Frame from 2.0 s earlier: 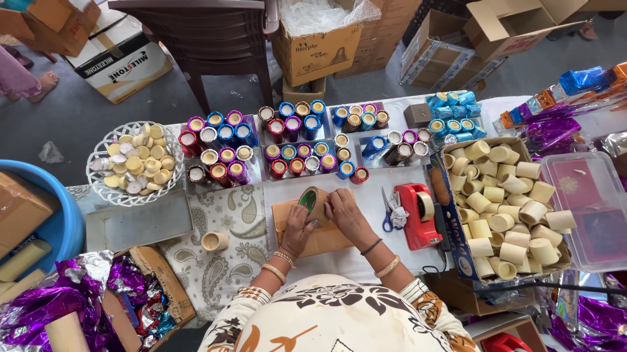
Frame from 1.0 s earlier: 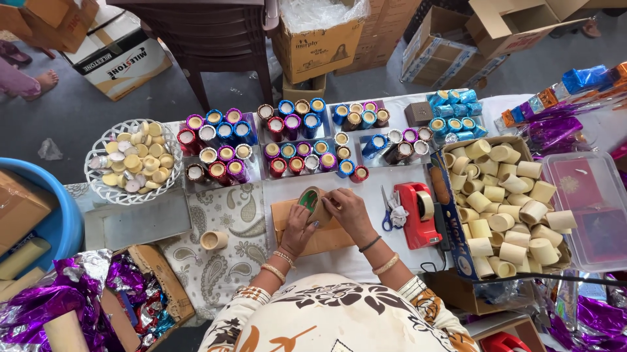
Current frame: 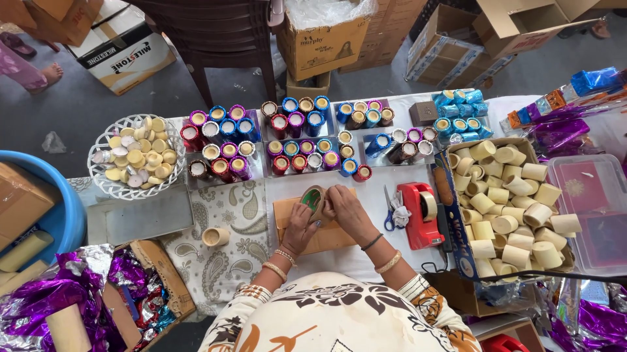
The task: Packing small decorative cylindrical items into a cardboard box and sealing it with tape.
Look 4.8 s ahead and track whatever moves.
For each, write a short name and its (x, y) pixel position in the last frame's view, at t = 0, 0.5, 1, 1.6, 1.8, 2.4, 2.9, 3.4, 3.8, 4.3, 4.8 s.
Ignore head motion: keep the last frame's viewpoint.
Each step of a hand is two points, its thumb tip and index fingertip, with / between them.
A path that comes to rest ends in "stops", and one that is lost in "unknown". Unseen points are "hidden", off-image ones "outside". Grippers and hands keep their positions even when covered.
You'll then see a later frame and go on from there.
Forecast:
brown packing tape roll: (313, 203) (316, 204) (316, 204) (316, 204) (316, 203) (317, 203) (316, 203) (316, 205) (318, 206) (319, 208) (332, 218)
left hand: (318, 223)/(313, 215) (317, 222)/(313, 212) (316, 222)/(312, 212) (317, 222)/(312, 213) (316, 221)/(311, 212) (316, 221)/(312, 212) (317, 222)/(312, 216) (317, 222)/(312, 212) (317, 224)/(313, 215) (326, 228)/(321, 224) (330, 241)/(332, 236)
right hand: (329, 202)/(331, 197) (326, 203)/(328, 198) (332, 197)/(332, 193) (330, 200)/(333, 196) (335, 197)/(334, 193) (334, 199)/(335, 196) (329, 200)/(328, 194) (331, 187)/(330, 187) (332, 198)/(334, 192) (343, 183)/(343, 179) (367, 199)/(366, 195)

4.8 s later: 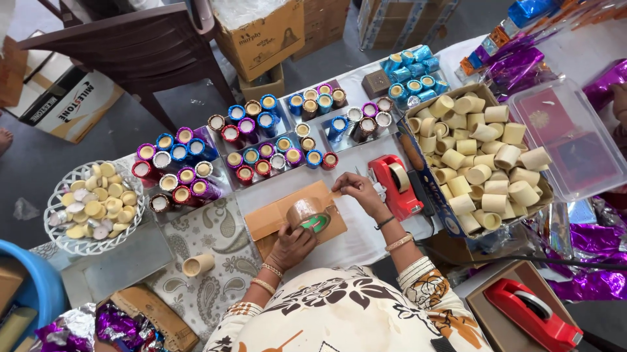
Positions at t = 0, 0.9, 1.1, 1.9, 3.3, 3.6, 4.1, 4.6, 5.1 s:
brown packing tape roll: (309, 217) (319, 229) (316, 228) (318, 224) (312, 221) stops
left hand: (312, 240)/(313, 235) (308, 228)/(308, 210) (303, 228)/(298, 207) (308, 234)/(302, 205) (298, 230)/(300, 219) stops
right hand: (339, 190)/(337, 186) (332, 207)/(334, 195) (328, 205)/(330, 195) (338, 201)/(340, 189) (345, 199)/(349, 190) (346, 199)/(351, 190) (349, 205)/(354, 196) (343, 210)/(342, 204) (350, 208)/(345, 196)

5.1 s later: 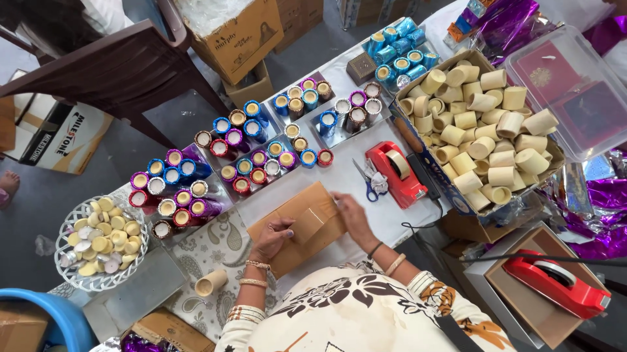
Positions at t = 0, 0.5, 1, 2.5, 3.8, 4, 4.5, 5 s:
brown packing tape roll: (307, 225) (308, 222) (305, 226) (280, 234) (256, 246) (256, 246) (244, 255) (246, 261)
left hand: (291, 233)/(293, 222) (294, 228)/(295, 221) (300, 221)/(301, 217) (292, 228)/(284, 228) (274, 247)/(265, 232) (272, 248)/(263, 235) (259, 251)/(248, 241) (260, 247)/(247, 243)
right hand: (342, 203)/(336, 191) (333, 217)/(326, 198) (330, 218)/(321, 201) (299, 249)/(296, 219) (289, 263)/(280, 229) (289, 264)/(279, 230) (285, 266)/(275, 232) (275, 277)/(262, 245)

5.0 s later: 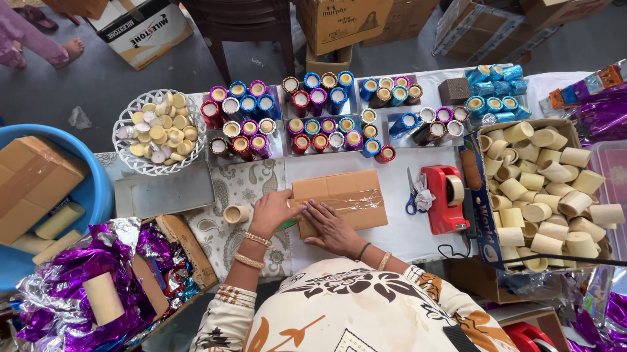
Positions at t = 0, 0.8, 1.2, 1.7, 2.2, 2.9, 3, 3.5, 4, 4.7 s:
blue-handled scissors: (412, 195) (412, 195) (412, 195) (412, 195) (411, 192) (403, 217) (400, 217) (331, 259) (300, 247) (294, 242)
left hand: (302, 209)/(290, 201) (288, 206)/(284, 203) (289, 202)/(286, 200) (287, 210)/(282, 201) (287, 211)/(280, 198) (286, 218)/(281, 207) (285, 220)/(284, 210) (285, 230)/(285, 211) stops
right hand: (304, 242)/(303, 208) (303, 243)/(301, 207) (296, 235)/(293, 205) (391, 199)/(391, 192) (411, 209)/(411, 201) (396, 222)/(395, 211) (393, 225)/(393, 211) (330, 262)/(330, 254) (294, 259)/(305, 255) (284, 248)/(296, 248)

